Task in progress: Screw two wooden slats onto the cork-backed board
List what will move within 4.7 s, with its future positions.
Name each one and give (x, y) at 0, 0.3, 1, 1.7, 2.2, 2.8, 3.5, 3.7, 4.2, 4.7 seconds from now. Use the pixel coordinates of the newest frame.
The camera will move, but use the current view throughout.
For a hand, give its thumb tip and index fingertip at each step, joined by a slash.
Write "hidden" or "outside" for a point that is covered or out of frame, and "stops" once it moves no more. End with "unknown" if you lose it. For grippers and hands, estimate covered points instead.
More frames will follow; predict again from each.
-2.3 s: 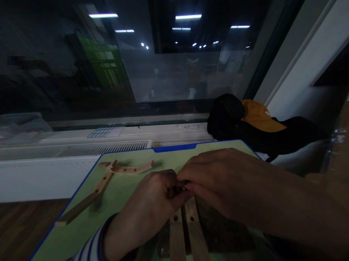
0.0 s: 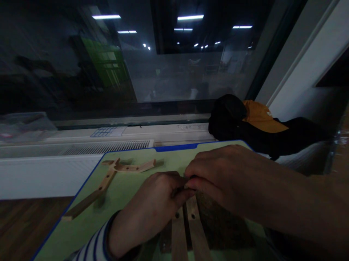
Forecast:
right hand: (194, 182)/(197, 189) (195, 183)/(192, 187) (195, 181)/(199, 183) (197, 190)/(198, 191) (196, 183)/(193, 188) (192, 180)/(196, 184) (199, 180)/(191, 187) (198, 181)/(192, 188) (193, 179)/(196, 186) (192, 179)/(190, 187)

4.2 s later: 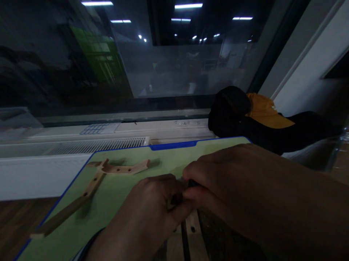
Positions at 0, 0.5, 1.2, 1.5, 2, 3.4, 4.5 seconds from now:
left hand: (189, 198)/(193, 203) (186, 198)/(191, 207) (191, 196)/(190, 200) (185, 196)/(190, 209) (190, 189)/(187, 197) (190, 194)/(195, 205) (189, 196)/(192, 206)
right hand: (193, 187)/(197, 195) (192, 186)/(189, 197) (199, 193)/(196, 201) (199, 199)/(200, 203) (192, 188)/(198, 191) (202, 192)/(201, 196) (196, 190)/(198, 196)

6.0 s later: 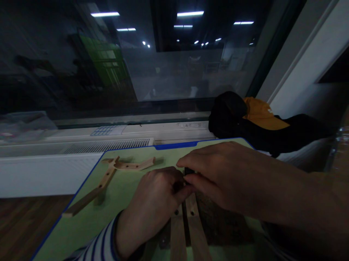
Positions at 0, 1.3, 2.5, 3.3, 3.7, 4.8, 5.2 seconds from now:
left hand: (189, 184)/(183, 191) (189, 182)/(185, 190) (192, 185)/(189, 192) (191, 184)/(186, 194) (192, 185)/(192, 191) (188, 182)/(185, 190) (193, 183)/(190, 191)
right hand: (192, 176)/(194, 181) (192, 176)/(190, 180) (194, 177)/(196, 180) (194, 178)/(189, 183) (191, 178)/(186, 184) (192, 177)/(185, 182) (193, 176)/(193, 181)

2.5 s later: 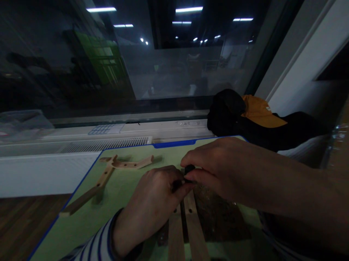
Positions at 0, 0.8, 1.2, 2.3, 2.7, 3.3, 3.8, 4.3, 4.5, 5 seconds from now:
right hand: (191, 175)/(194, 177) (192, 175)/(187, 180) (188, 176)/(183, 182) (189, 175)/(182, 180) (190, 173)/(190, 179) (190, 173)/(187, 175) (188, 174)/(186, 179) (187, 176)/(183, 178) (189, 176)/(181, 181) (187, 175)/(188, 178)

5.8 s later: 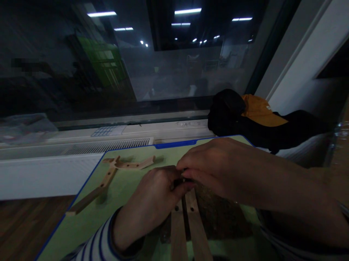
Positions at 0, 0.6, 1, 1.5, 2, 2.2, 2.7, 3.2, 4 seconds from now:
left hand: (188, 181)/(192, 184) (189, 181)/(186, 187) (189, 183)/(193, 187) (188, 182)/(186, 187) (190, 181)/(191, 189) (190, 182)/(189, 189) (188, 181)/(185, 187) (187, 182)/(186, 190) (182, 183)/(186, 176)
right hand: (189, 173)/(187, 179) (186, 176)/(185, 178) (189, 175)/(189, 179) (187, 174)/(188, 173) (187, 173)/(190, 175) (185, 174)/(190, 175) (189, 176)/(189, 177) (187, 174)/(191, 176) (189, 183)/(181, 175)

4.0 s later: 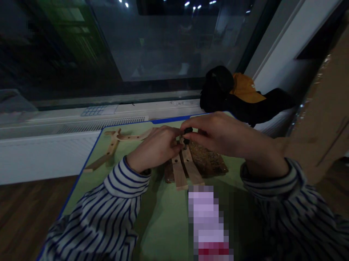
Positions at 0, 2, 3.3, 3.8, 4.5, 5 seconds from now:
small black screwdriver: (188, 131) (190, 137) (189, 140) (187, 138) stops
right hand: (188, 137)/(181, 134) (194, 142)/(181, 132) (190, 146)/(179, 135) (193, 143)/(181, 131) stops

